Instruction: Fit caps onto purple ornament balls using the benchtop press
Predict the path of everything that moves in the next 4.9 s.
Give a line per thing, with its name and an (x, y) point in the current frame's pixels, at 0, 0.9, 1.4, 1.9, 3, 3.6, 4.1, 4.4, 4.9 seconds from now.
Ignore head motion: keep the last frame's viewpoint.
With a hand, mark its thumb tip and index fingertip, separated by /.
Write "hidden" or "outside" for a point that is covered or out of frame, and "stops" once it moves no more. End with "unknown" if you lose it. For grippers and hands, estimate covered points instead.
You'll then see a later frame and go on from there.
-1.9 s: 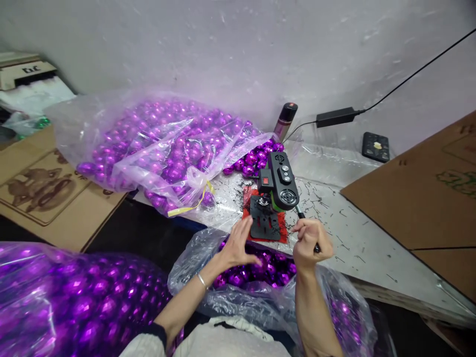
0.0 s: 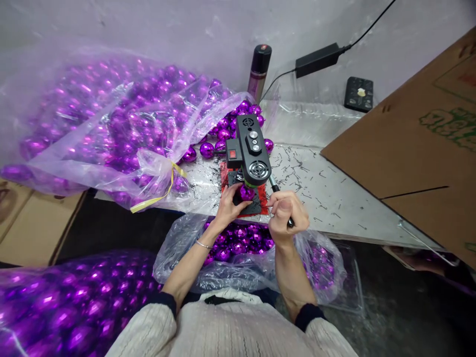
press lever handle: (284, 208) (275, 212) (284, 210) (283, 211) (280, 210) (275, 212) (271, 212) (285, 208) (281, 211)
purple ornament ball: (207, 150) (207, 150) (207, 150) (205, 151) (242, 192) (246, 193) (245, 193) (244, 197) hidden
left hand: (251, 201)/(242, 185) (251, 203)/(243, 187) (250, 205)/(240, 188) (213, 156)/(203, 146) (246, 198)/(237, 184) (250, 201)/(242, 185) (251, 201)/(243, 185) (250, 205)/(242, 189) (198, 159)/(188, 148)
right hand: (278, 200)/(269, 215) (276, 219)/(262, 220) (279, 204)/(269, 215) (278, 203)/(270, 217) (274, 205)/(266, 216) (274, 214)/(264, 219) (269, 217)/(262, 219) (278, 202)/(270, 212) (276, 203)/(269, 216)

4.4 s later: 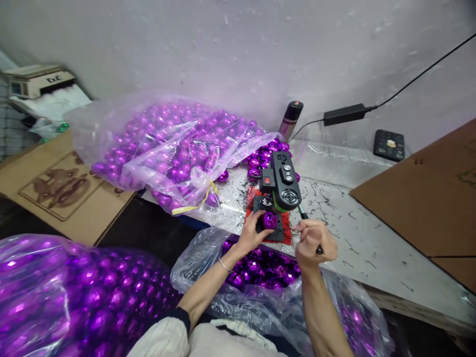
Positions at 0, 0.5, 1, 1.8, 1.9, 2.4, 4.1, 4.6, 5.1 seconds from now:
press lever handle: (313, 236) (309, 238) (314, 234) (312, 235) (309, 238) (301, 239) (308, 238) stops
purple ornament ball: (222, 177) (223, 174) (253, 205) (270, 218) (270, 218) (270, 218) hidden hidden hidden
purple ornament ball: (253, 175) (253, 175) (253, 175) (253, 175) (253, 175) (253, 175) (252, 177) (257, 211) (270, 217)
left hand: (273, 231)/(266, 213) (229, 179)/(223, 169) (253, 203)/(251, 199) (273, 227)/(268, 209) (273, 228)/(268, 210) (273, 227)/(267, 211) (259, 175)/(257, 177) (258, 212)/(252, 205) (274, 225)/(265, 209)
right hand: (307, 228)/(297, 238) (305, 229)/(296, 242) (309, 223)/(298, 239) (306, 228)/(295, 239) (303, 231)/(293, 241) (300, 243)/(288, 245) (303, 232)/(295, 243) stops

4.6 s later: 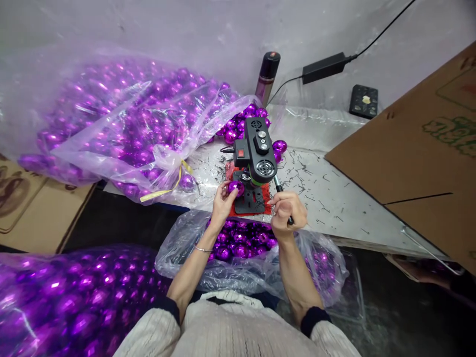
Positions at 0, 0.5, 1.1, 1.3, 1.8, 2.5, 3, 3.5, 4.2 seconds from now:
purple ornament ball: (236, 187) (251, 191) (250, 192) (250, 192) (250, 192) hidden hidden hidden hidden
purple ornament ball: hidden hidden hidden hidden hidden hidden (222, 136) (237, 188) (250, 192)
left hand: (238, 188)/(231, 182) (255, 199)/(245, 184) (254, 201)/(246, 185) (255, 201)/(246, 185) (255, 200)/(247, 185) (225, 154)/(224, 149) (229, 131)/(224, 132) (239, 188)/(233, 182) (255, 200)/(246, 184)
right hand: (281, 201)/(272, 214) (281, 203)/(271, 213) (278, 213)/(268, 216) (279, 214)/(266, 216) (277, 213)/(266, 217) (279, 204)/(272, 216) stops

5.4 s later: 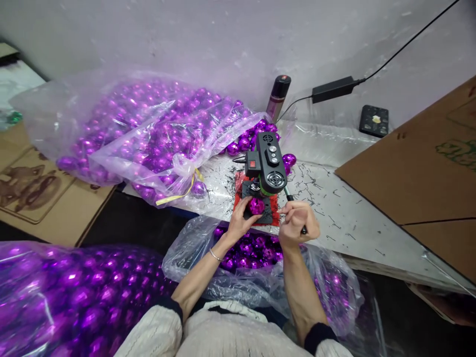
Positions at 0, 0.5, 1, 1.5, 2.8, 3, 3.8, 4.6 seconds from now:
press lever handle: (297, 216) (292, 219) (292, 219) (293, 218) (301, 212) (304, 211) (293, 219) (285, 222)
purple ornament ball: (198, 187) (199, 185) (207, 183) (236, 194) (244, 195) (249, 196) (260, 201) (259, 200)
left hand: (261, 218)/(253, 199) (213, 193)/(212, 179) (214, 187)/(205, 177) (236, 193)/(234, 184) (243, 194)/(240, 187) (252, 200)/(245, 189) (263, 211)/(257, 194) (264, 211)/(257, 194)
right hand: (293, 211)/(281, 223) (290, 213)/(279, 225) (288, 214)/(278, 225) (289, 214)/(279, 225) (299, 200)/(285, 216) (299, 198)/(286, 214) (288, 214)/(278, 224) (282, 225)/(272, 228)

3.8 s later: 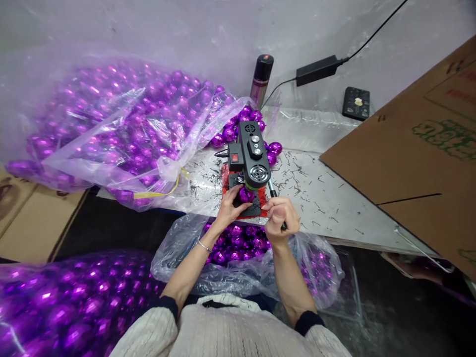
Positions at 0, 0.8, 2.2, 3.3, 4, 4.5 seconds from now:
purple ornament ball: hidden hidden (216, 141) (243, 193) (246, 195) (247, 195)
left hand: (251, 203)/(244, 186) (252, 203)/(245, 187) (222, 134)/(220, 135) (248, 203)/(240, 187) (250, 202)/(243, 187) (250, 204)/(244, 188)
right hand: (273, 208)/(265, 218) (269, 218)/(260, 221) (273, 210)/(265, 221) (273, 207)/(264, 218) (273, 210)/(264, 219) (272, 217)/(262, 220)

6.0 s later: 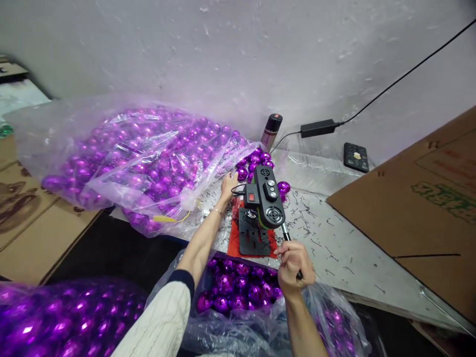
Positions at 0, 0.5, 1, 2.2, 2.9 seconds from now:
purple ornament ball: hidden (234, 181) (236, 226) (255, 229) (255, 229)
left hand: (237, 173)/(234, 172) (235, 173)/(235, 176) (239, 227)/(235, 215) (262, 239)/(252, 220) (261, 239)/(252, 221)
right hand: (290, 253)/(280, 264) (287, 252)/(278, 263) (289, 250)/(279, 260) (288, 252)/(277, 260) (287, 262)/(273, 261)

